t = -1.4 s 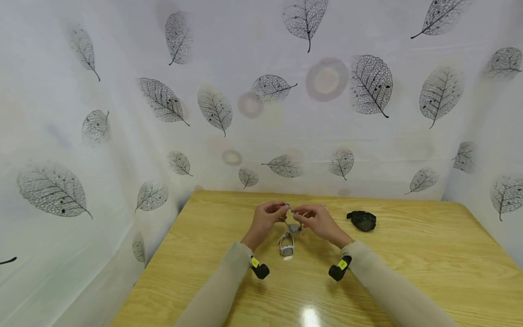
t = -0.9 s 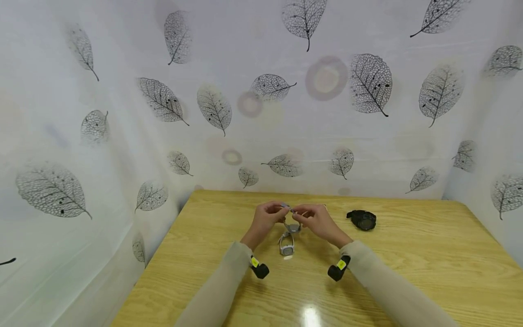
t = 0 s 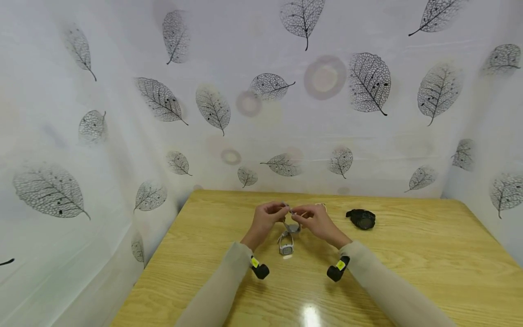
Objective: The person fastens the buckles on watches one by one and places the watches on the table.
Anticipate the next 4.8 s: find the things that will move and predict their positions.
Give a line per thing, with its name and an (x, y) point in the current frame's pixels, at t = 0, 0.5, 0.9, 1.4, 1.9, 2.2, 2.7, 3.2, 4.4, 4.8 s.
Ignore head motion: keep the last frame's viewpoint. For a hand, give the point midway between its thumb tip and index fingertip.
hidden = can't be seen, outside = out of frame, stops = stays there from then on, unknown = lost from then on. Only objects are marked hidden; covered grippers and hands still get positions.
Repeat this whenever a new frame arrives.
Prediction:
right hand: (290, 214) (290, 213) (293, 216) (291, 216) (290, 215) (295, 207) (286, 203) (287, 205) (296, 202) (296, 203)

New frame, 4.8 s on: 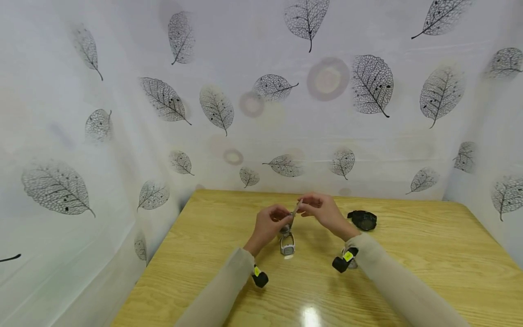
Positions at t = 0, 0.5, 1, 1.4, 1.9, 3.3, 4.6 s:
right hand: (298, 203) (298, 202) (298, 202) (296, 205) (297, 203) (292, 212) (293, 212)

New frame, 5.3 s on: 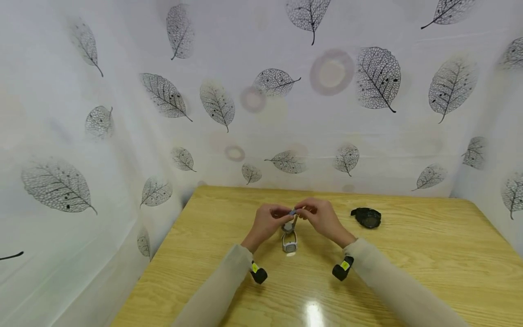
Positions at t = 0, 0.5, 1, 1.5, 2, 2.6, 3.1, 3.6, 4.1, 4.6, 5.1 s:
gray strap watch: (289, 223) (290, 223) (289, 224) (289, 224) (290, 224) (289, 222) (289, 221) (291, 222) (289, 217) (287, 211) (288, 213)
left hand: (294, 214) (294, 215) (293, 214) (293, 214) (293, 216) (292, 211) (291, 211) (292, 212) (288, 205) (284, 201) (285, 203)

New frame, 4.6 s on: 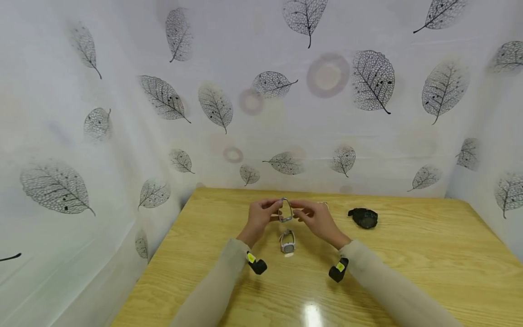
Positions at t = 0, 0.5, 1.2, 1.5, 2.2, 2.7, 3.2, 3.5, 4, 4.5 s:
left hand: (282, 201) (283, 204) (286, 214) (284, 211) (280, 210) (279, 209) (278, 209) (278, 209) (279, 208) (272, 201)
right hand: (291, 208) (290, 209) (293, 210) (292, 208) (284, 207) (284, 207) (283, 208) (284, 208) (285, 206) (301, 201)

